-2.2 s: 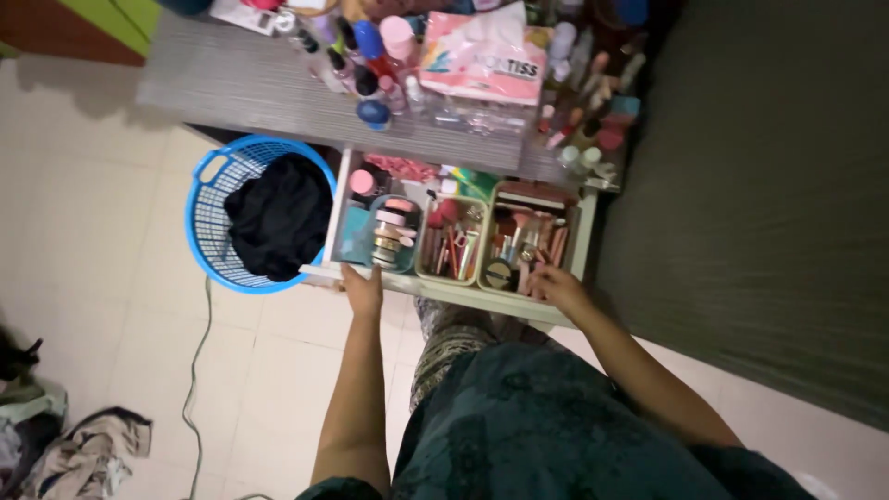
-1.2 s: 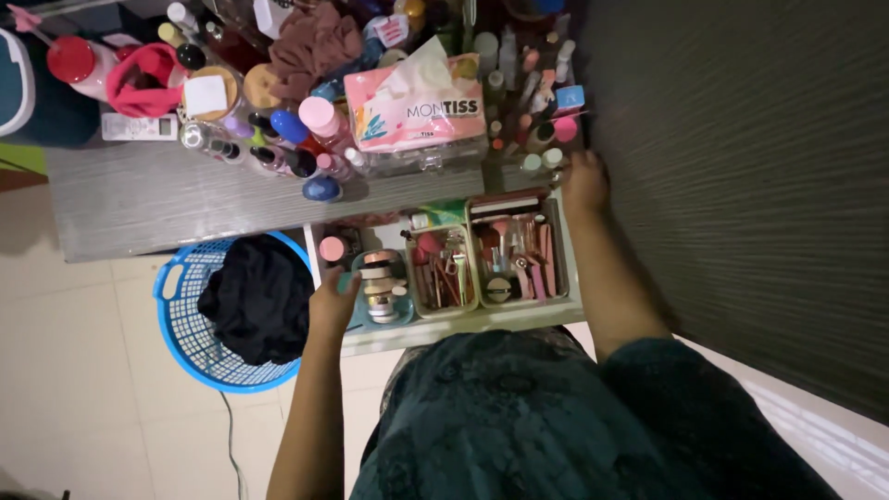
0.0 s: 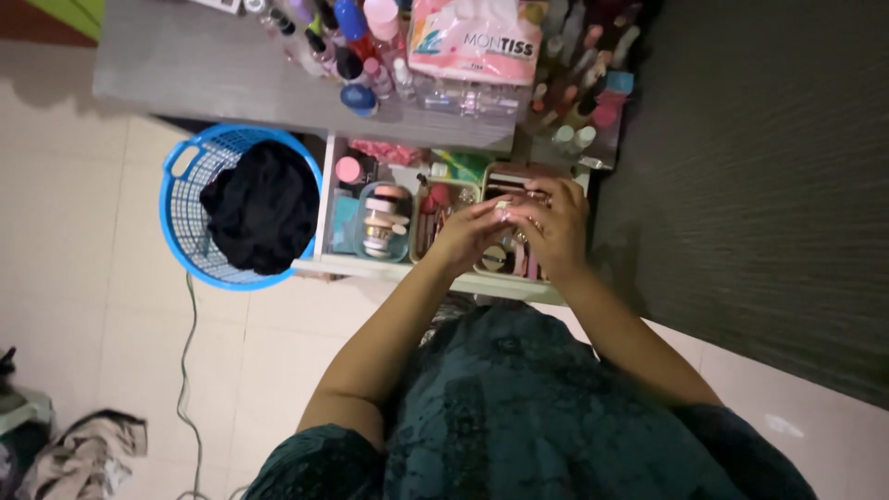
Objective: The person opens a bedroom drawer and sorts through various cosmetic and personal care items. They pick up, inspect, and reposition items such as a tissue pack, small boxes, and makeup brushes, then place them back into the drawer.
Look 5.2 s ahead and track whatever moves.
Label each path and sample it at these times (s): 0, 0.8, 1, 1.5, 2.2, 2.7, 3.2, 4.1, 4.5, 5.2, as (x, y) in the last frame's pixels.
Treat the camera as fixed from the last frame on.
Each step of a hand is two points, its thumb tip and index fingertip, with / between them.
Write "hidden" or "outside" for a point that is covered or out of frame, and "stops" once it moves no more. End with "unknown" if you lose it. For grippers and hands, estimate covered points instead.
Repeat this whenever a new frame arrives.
crumpled white tissue: (503, 210) (490, 225) (480, 215) (321, 151) (260, 107) (249, 101) (241, 90) (287, 61) stops
small slim white cosmetic stick: (596, 162) (596, 162) (596, 162) (596, 162) (596, 162) (596, 162) (596, 162) (595, 164) (593, 164) (521, 181)
left hand: (504, 210)/(507, 195) (484, 216)/(485, 205) (476, 214)/(473, 200) (325, 154)/(327, 149) (269, 120)/(262, 117) (263, 113)/(246, 109) (274, 109)/(266, 106) (417, 189)/(410, 187) (437, 185)/(432, 179) (476, 208)/(475, 186)
right hand: (506, 216)/(509, 209) (488, 236)/(491, 214) (489, 228)/(494, 209) (550, 232)/(554, 215) (557, 241)/(563, 227) (561, 246)/(566, 231) (560, 245)/(572, 231) (600, 163)/(589, 175) (600, 159)/(588, 174) (513, 187)/(517, 192)

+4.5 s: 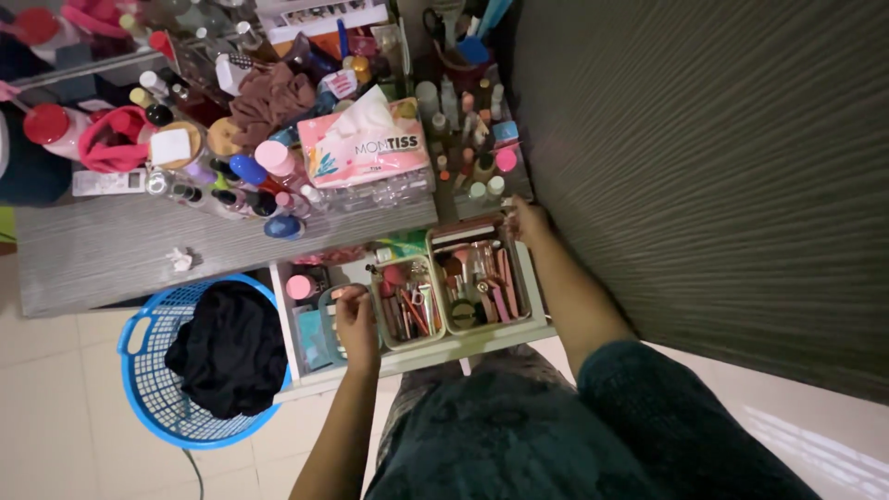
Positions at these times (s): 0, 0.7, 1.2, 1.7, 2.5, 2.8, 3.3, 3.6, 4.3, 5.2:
small slim white cosmetic stick: (508, 204) (436, 267) (402, 280) (439, 294) (434, 282) (412, 324) (461, 320) (497, 268) hidden hidden
left hand: (366, 293)/(360, 288) (411, 301)/(401, 280) (405, 299)/(399, 286) (347, 331)/(349, 320) (344, 346)/(345, 338) (397, 345)/(390, 322) (450, 332)/(451, 324) (423, 316)/(421, 303) (354, 342)/(345, 323) (354, 341)/(344, 323)
right hand: (513, 196)/(510, 212) (437, 268)/(442, 271) (417, 282)/(422, 268) (450, 296)/(447, 290) (432, 286)/(441, 284) (415, 330)/(417, 317) (473, 326)/(472, 316) (512, 274)/(512, 265) (509, 229)/(513, 230) (510, 229)/(510, 228)

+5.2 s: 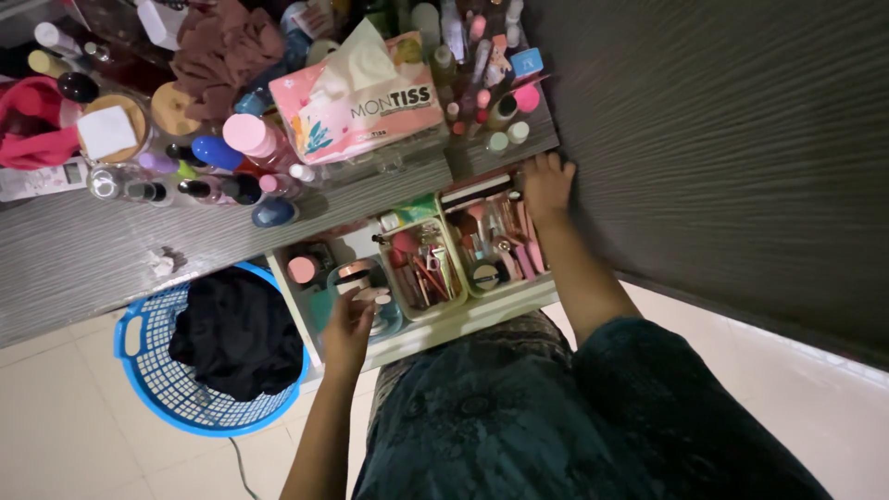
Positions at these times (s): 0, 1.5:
left hand: (371, 309)/(358, 290) (395, 304)/(379, 279)

